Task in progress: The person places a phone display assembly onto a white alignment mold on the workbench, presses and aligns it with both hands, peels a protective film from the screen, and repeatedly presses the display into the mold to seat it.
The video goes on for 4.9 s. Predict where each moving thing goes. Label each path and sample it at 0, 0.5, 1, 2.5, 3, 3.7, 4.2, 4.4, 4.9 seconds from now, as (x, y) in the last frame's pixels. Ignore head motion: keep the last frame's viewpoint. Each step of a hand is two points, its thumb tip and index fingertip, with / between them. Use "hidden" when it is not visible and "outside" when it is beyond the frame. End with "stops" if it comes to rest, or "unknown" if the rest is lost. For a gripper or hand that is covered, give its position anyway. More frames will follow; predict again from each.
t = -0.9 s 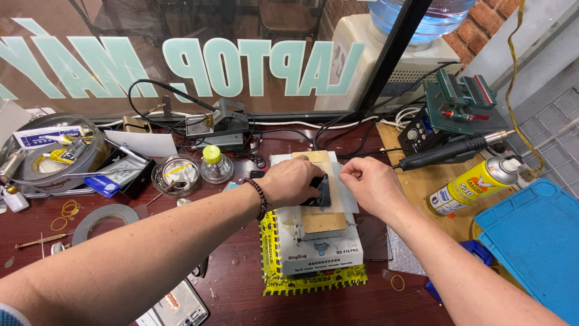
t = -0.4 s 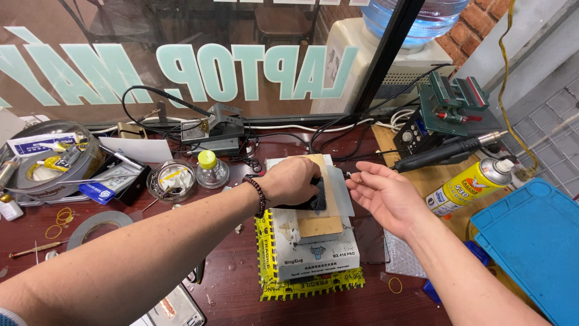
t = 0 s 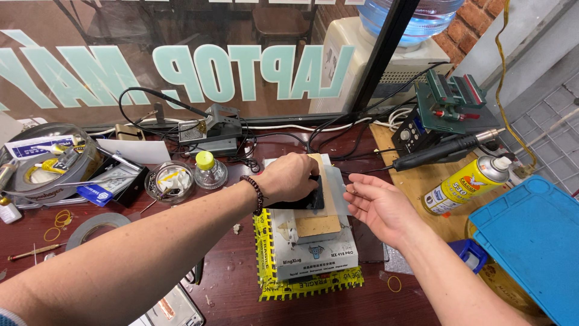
clear protective film: (347, 190) (348, 191) (354, 184) (364, 195) (364, 214) (364, 219) hidden hidden hidden
left hand: (312, 186)/(313, 177) (308, 180)/(313, 173) (311, 191)/(315, 178) (307, 197)/(308, 182) (309, 197)/(310, 182) (309, 199)/(310, 182) (311, 204)/(310, 182) (313, 213)/(311, 186) (312, 208)/(313, 181)
right hand: (358, 184)/(352, 178) (357, 188)/(355, 181) (368, 178)/(365, 171) (378, 205)/(371, 208) (363, 232)/(360, 233) (357, 238)/(354, 237) (364, 198)/(360, 189) (339, 191)/(324, 177) (343, 196)/(322, 183)

